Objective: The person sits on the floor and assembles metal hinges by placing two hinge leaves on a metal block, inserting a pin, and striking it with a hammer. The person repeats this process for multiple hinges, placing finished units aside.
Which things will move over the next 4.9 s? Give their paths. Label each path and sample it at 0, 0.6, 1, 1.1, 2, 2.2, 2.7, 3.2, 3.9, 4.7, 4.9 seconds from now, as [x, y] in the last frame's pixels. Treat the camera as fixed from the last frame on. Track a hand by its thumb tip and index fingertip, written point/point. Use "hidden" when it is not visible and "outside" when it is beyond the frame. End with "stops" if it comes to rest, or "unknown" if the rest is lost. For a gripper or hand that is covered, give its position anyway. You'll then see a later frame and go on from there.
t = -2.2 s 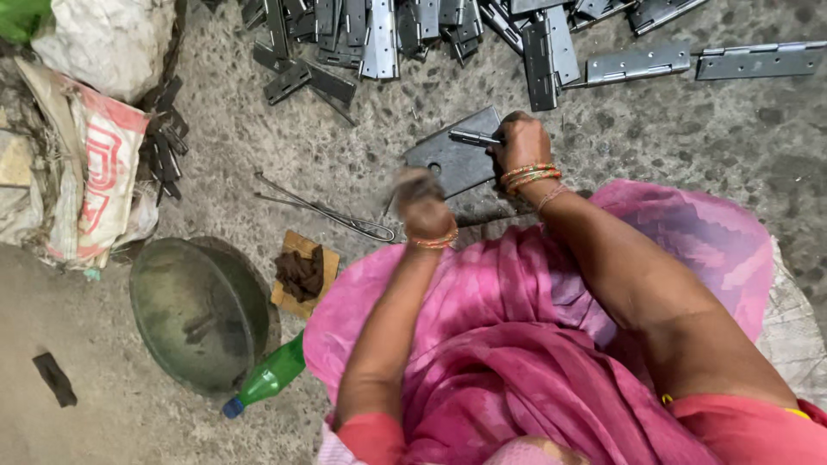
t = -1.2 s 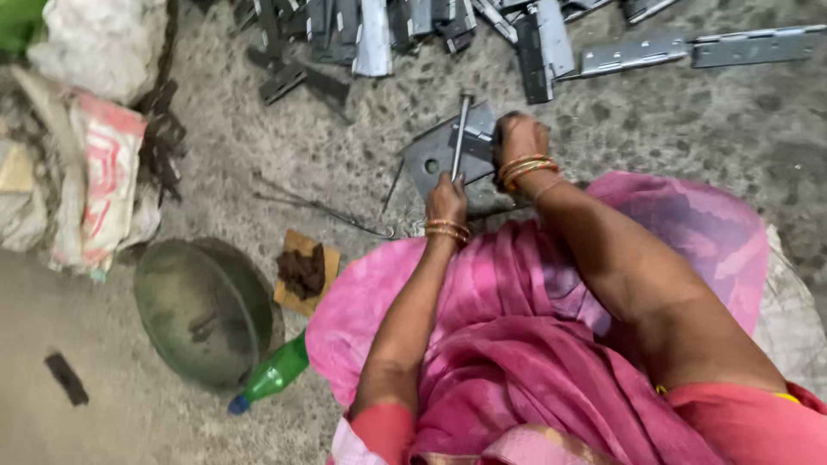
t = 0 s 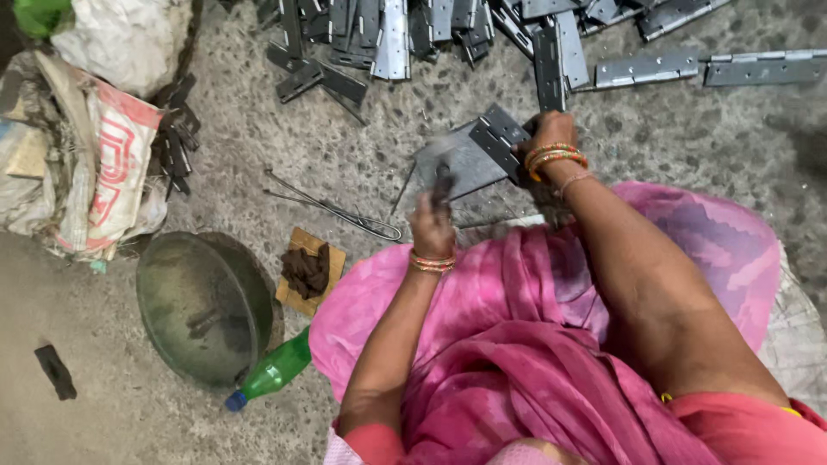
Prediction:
metal-handled hammer: [442, 187] [472, 171] [438, 168] [436, 166] [359, 144] [446, 141] [367, 162] stops
steel butt hinge: [501, 142] [499, 139] [499, 139] [497, 139] [475, 133] [476, 138] [487, 129] [476, 155] [398, 170] [410, 168] [410, 168]
steel butt hinge: [393, 41] [393, 41] [393, 41] [393, 41] [393, 41] [393, 41] [393, 41] [393, 41] [393, 41] [392, 51] [397, 81]
left hand: [442, 195]/[443, 189] [454, 206]/[446, 206] [445, 187]/[436, 192] [445, 184]/[437, 189] [408, 191]/[406, 184] [430, 188]/[421, 171] [385, 183]/[388, 182] [415, 169]/[413, 158] [394, 175]/[387, 175] [405, 80]/[367, 62] [407, 106]/[386, 99]
right hand: [510, 147]/[529, 127] [514, 147]/[527, 132] [507, 158]/[528, 137] [509, 150]/[526, 132] [478, 136]/[475, 121] [475, 142]/[472, 125] [483, 128]/[486, 114] [469, 141]/[477, 132] [473, 131]/[483, 112] stops

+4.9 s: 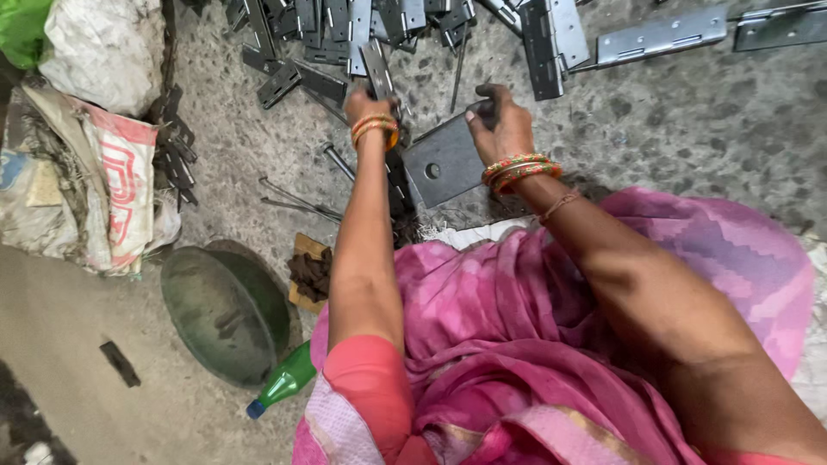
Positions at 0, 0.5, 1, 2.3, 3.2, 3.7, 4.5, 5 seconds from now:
metal-handled hammer: [344, 167] [344, 167] [344, 167] [344, 88] [488, 66] [425, 125] [256, 221] [464, 143]
steel butt hinge: [379, 74] [333, 117] [476, 138] [506, 106] [502, 111] [489, 119] [471, 130] [478, 135]
left hand: [399, 93]/[376, 87] [380, 137]/[360, 129] [471, 152]/[454, 140] [369, 148]/[367, 135] [453, 122]/[443, 90] [421, 156]/[419, 147] [374, 211]/[360, 196] [461, 178]/[451, 181]
right hand: [471, 115]/[482, 91] [487, 104]/[496, 82] [466, 135]/[490, 124] [507, 124]/[518, 105] [499, 131]/[510, 121] [487, 154]/[508, 130] [492, 141]/[498, 123] [501, 136]/[514, 109]

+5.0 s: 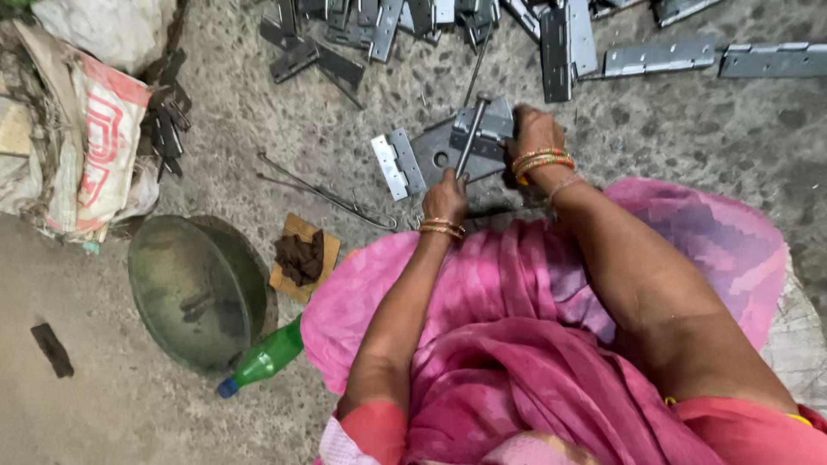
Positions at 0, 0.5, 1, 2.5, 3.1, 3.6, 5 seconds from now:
metal-handled hammer: [470, 138] [389, 193] [409, 164] [341, 181] stops
steel butt hinge: [482, 134] [507, 124] [506, 123] [475, 138] [394, 162] [376, 162] [376, 162]
steel butt hinge: [385, 27] [385, 27] [385, 27] [385, 27] [385, 27] [385, 27] [393, 123]
left hand: [460, 175]/[450, 178] [421, 185]/[424, 180] [428, 188]/[429, 186] [373, 170]/[362, 170] [395, 164]/[391, 164] [402, 94]/[375, 69] [404, 138]/[392, 136]
right hand: [501, 141]/[516, 117] [521, 130]/[543, 111] [520, 132]/[542, 114] [474, 139]/[492, 134] [460, 157]/[464, 143] [491, 118]/[496, 96] [489, 120]/[492, 103]

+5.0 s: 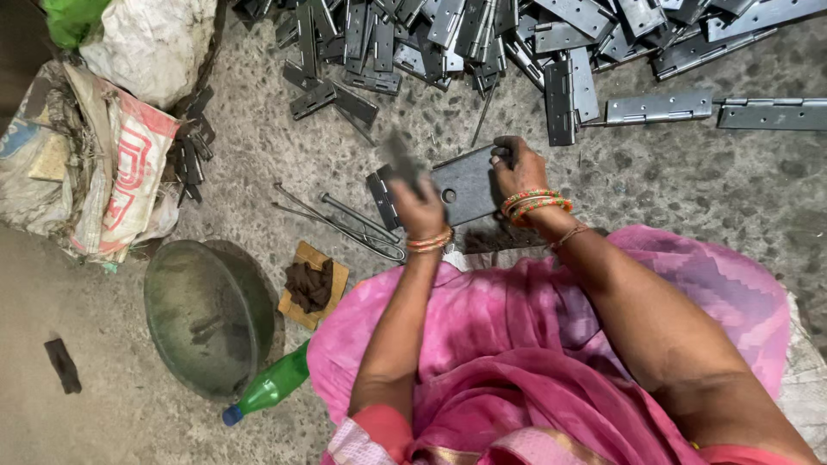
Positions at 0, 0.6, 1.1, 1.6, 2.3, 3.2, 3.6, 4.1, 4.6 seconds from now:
metal-handled hammer: [358, 217] [358, 217] [358, 217] [358, 217] [350, 212] [226, 165] [455, 181] [174, 280] [400, 177]
steel butt hinge: [403, 161] [485, 168] [482, 170] [476, 171] [488, 152] [488, 158] [495, 165] [491, 161] [489, 158]
left hand: [413, 173]/[402, 171] [486, 193]/[474, 181] [477, 179]/[484, 178] [460, 171]/[475, 169] [379, 212]/[357, 215] [316, 213]/[330, 201] [442, 215]/[435, 191] [355, 262]/[335, 240] [399, 200]/[403, 200]
right hand: [496, 158]/[499, 142] [479, 166]/[506, 158] [478, 166]/[491, 146] [487, 166]/[490, 160] [491, 156]/[484, 141] [491, 162]/[481, 150] [490, 164]/[481, 158] [492, 166]/[482, 155] [491, 160]/[484, 144]

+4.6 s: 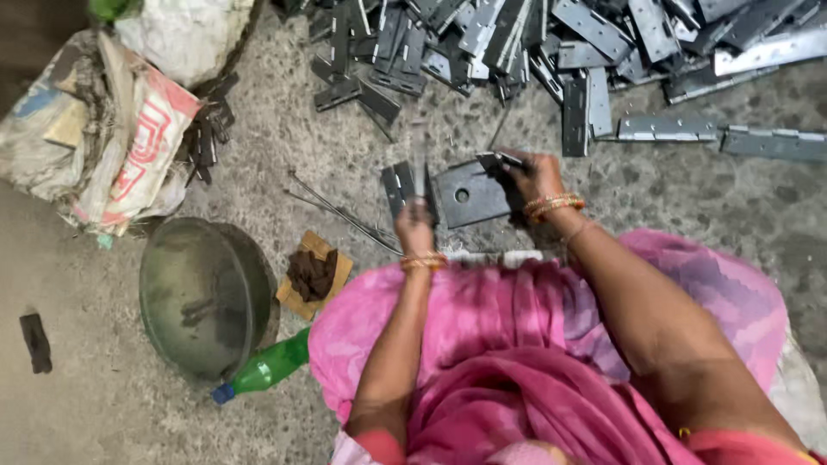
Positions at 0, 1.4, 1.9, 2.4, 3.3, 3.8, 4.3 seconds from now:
metal-handled hammer: [419, 171] [361, 207] stops
steel butt hinge: [505, 161] [542, 187] [415, 173] [417, 181] stops
steel butt hinge: [377, 103] [377, 103] [377, 103] [377, 103] [387, 131] [320, 82] [470, 170]
left hand: [409, 199]/[412, 200] [507, 198]/[503, 200] [403, 192]/[406, 194] [395, 140]/[380, 142] [398, 120]/[392, 126] [360, 127]/[344, 118] [470, 199]/[456, 184]
right hand: [503, 168]/[498, 152] [651, 65]/[658, 58] [656, 68]/[664, 58] [623, 88]/[637, 77] [569, 113]/[582, 100] [548, 117]/[561, 101] [538, 130]/[551, 111]

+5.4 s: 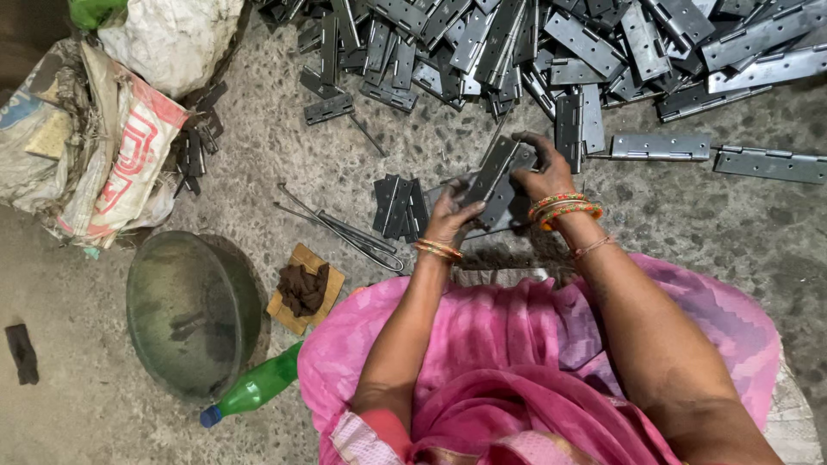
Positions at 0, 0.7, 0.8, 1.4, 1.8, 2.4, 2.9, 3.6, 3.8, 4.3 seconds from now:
steel butt hinge: [498, 181] [469, 193] [468, 183] [407, 204] [418, 179] stops
steel butt hinge: [388, 96] [388, 96] [388, 96] [388, 96] [388, 96] [384, 96] [371, 159] [377, 162] [460, 193] [496, 179]
left hand: [479, 204]/[468, 176] [454, 200]/[457, 169] [452, 199]/[454, 172] [405, 187]/[415, 166] [408, 129]/[397, 120] [402, 113]/[366, 109] [365, 147]/[370, 148] [398, 181]/[384, 176] [456, 213]/[445, 203] [487, 206]/[477, 197]
right hand: [514, 174]/[516, 138] [540, 156]/[536, 131] [538, 150]/[535, 125] [542, 158]/[536, 134] [541, 162]/[536, 139] [533, 163]/[529, 145] [524, 163]/[526, 142] [522, 164]/[517, 143] [518, 168]/[515, 149] [487, 186]/[496, 184]

